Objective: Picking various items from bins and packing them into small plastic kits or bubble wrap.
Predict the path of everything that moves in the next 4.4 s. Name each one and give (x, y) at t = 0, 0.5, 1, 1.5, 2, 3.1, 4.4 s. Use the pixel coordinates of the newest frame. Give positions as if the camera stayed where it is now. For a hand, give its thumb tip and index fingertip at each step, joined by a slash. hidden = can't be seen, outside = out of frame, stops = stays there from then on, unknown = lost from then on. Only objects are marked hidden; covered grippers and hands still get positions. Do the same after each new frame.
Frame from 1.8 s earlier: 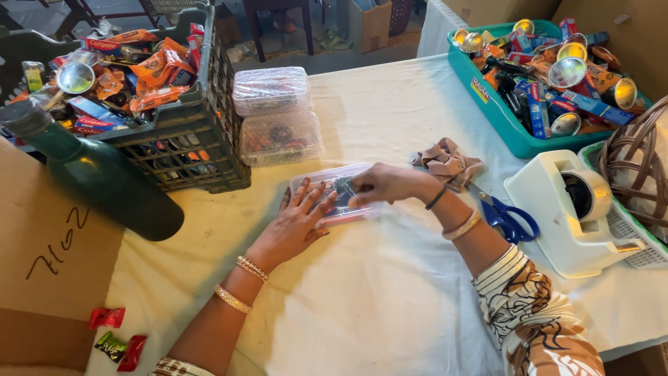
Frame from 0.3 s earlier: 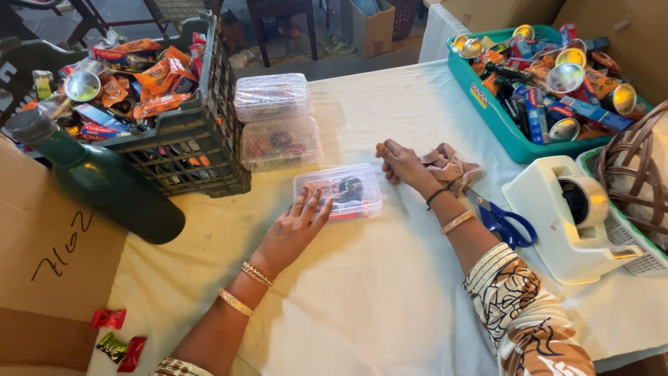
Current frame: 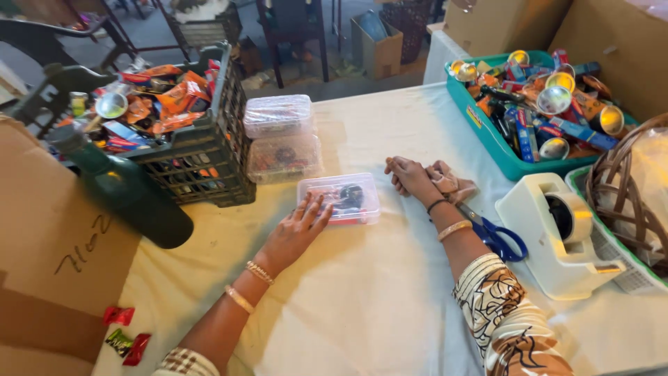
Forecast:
bubble wrap sheet: hidden hidden hidden outside outside (313, 200) (341, 161)
left hand: (312, 223)/(328, 202) (340, 217)/(348, 187) (93, 286)/(106, 262) outside outside (364, 236)/(356, 216) (276, 162)/(276, 153)
right hand: (389, 158)/(389, 174) (388, 156)/(388, 166) (388, 160)/(388, 166) (383, 156)/(384, 160) (385, 155)/(386, 160) (338, 191)/(329, 169) (402, 132)/(403, 133)

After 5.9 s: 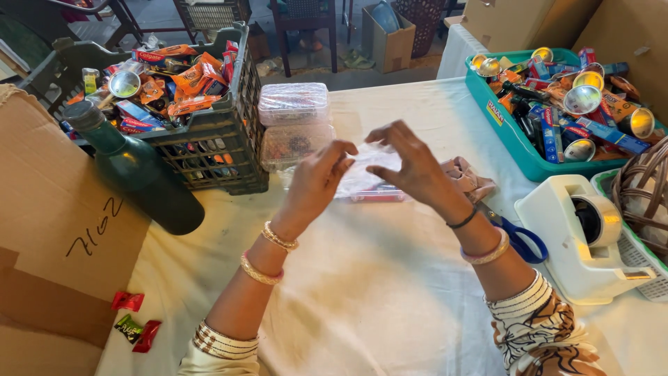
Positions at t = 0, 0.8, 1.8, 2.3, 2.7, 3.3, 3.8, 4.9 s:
bubble wrap sheet: (360, 170) (360, 186) (365, 185) (365, 182) (361, 182) (357, 178) (354, 178) (365, 184)
left hand: (353, 160)/(351, 151) (361, 180)/(350, 167) (350, 165)/(355, 153) (357, 165)/(355, 151) (352, 160)/(350, 156) (348, 159)/(337, 151) (348, 171)/(346, 165) (362, 178)/(357, 172)
right hand: (367, 168)/(372, 144) (369, 158)/(380, 151) (367, 173)/(367, 176) (368, 156)/(373, 173) (363, 172)/(365, 174) (365, 165)/(365, 155) (364, 170)/(362, 155) (375, 146)/(380, 144)

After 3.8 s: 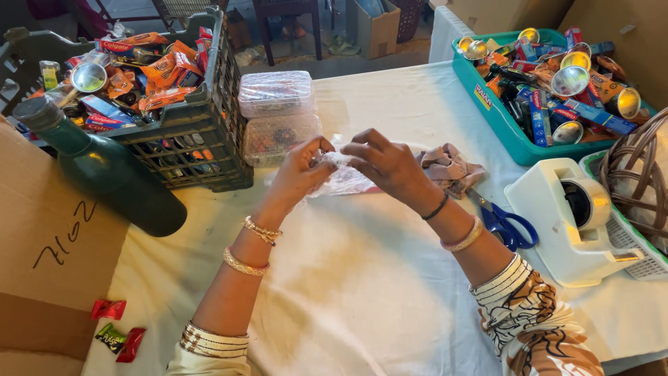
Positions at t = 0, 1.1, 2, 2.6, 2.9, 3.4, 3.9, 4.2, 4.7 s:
bubble wrap sheet: (341, 172) (353, 178) (351, 175) (353, 179) (350, 176) (328, 166) (335, 162) (334, 163) (334, 175)
left hand: (336, 165)/(333, 159) (349, 172)/(344, 165) (340, 171)/(334, 164) (356, 180)/(344, 180) (360, 179)/(349, 182) (301, 138)/(301, 150) (296, 139)/(300, 150) (306, 145)/(309, 153) (340, 168)/(330, 146)
right hand: (351, 164)/(349, 148) (362, 138)/(367, 137) (374, 129)/(367, 127) (359, 142)/(365, 149) (376, 129)/(377, 136) (363, 170)/(355, 158) (373, 136)/(371, 149) (367, 141)/(367, 135) (355, 147)/(359, 143)

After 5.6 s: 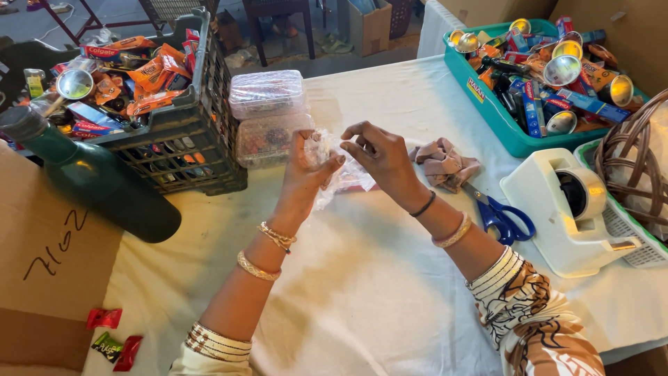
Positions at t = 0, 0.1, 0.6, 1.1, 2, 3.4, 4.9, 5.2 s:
bubble wrap sheet: (333, 165) (334, 165) (353, 167) (304, 154) (333, 166) (354, 163) (349, 156) (345, 158)
left hand: (341, 160)/(321, 140) (345, 162)/(323, 140) (355, 168)/(337, 147) (266, 123)/(257, 123) (316, 139)/(309, 135) (306, 146)/(304, 143) (327, 185)/(323, 178) (310, 175)/(291, 176)
right hand: (344, 146)/(350, 139) (344, 145)/(351, 139) (374, 114)/(375, 118) (360, 148)/(355, 140) (362, 136)/(369, 97) (394, 134)/(399, 125) (342, 177)/(344, 147) (342, 177)/(342, 146)

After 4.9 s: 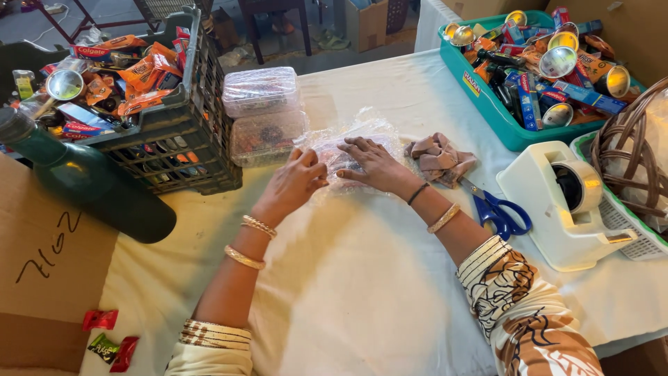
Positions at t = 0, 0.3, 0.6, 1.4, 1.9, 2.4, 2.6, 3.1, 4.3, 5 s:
bubble wrap sheet: (347, 155) (343, 156) (340, 155) (334, 157) (332, 167) (326, 208) (327, 207) (334, 201) (348, 210) (342, 204)
left hand: (325, 183)/(320, 177) (307, 174)/(289, 175) (312, 173)/(301, 157) (293, 163)/(300, 146) (292, 164)/(299, 154) (279, 226)/(290, 193) (265, 225)/(273, 196) (372, 209)/(372, 176) (334, 174)/(333, 153) (315, 167)/(312, 163)
right hand: (340, 176)/(341, 145) (339, 175)/(340, 145) (341, 168)/(341, 140) (335, 190)/(332, 178) (324, 215)/(327, 206) (341, 190)/(334, 158) (349, 195)/(333, 153) (358, 154)/(363, 140) (343, 164)/(346, 159) (373, 130)/(384, 128)

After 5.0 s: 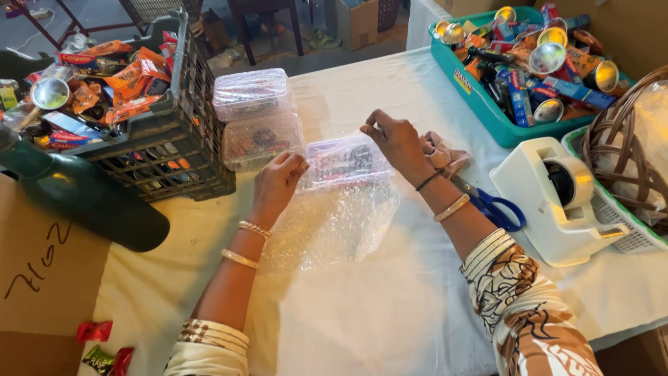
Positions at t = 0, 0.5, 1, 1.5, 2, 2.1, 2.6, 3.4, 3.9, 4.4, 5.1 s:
clear plastic kit box with toiletries: (347, 163) (347, 163) (347, 163) (347, 163) (347, 163) (347, 163) (347, 163) (391, 110) (302, 145) (312, 184) (318, 185)
bubble wrap sheet: (334, 204) (342, 191) (329, 190) (325, 188) (328, 190) stops
left hand: (306, 167)/(303, 163) (281, 159)/(277, 165) (262, 150)/(257, 151) (258, 154)/(254, 153) (297, 172)/(293, 153) (333, 189)/(332, 162) (348, 206)/(357, 174) (349, 209)/(356, 182) (265, 151)/(294, 139) (289, 164)/(299, 152) (315, 220)/(314, 162)
right hand: (362, 128)/(373, 126) (384, 122)/(389, 112) (355, 147)/(360, 141) (359, 144)/(358, 136) (361, 141)/(363, 130) (368, 133)/(369, 127) (372, 133)/(373, 136) (435, 93)/(433, 91) (362, 112)/(357, 104) (365, 195)/(338, 161) (359, 185)/(349, 155)

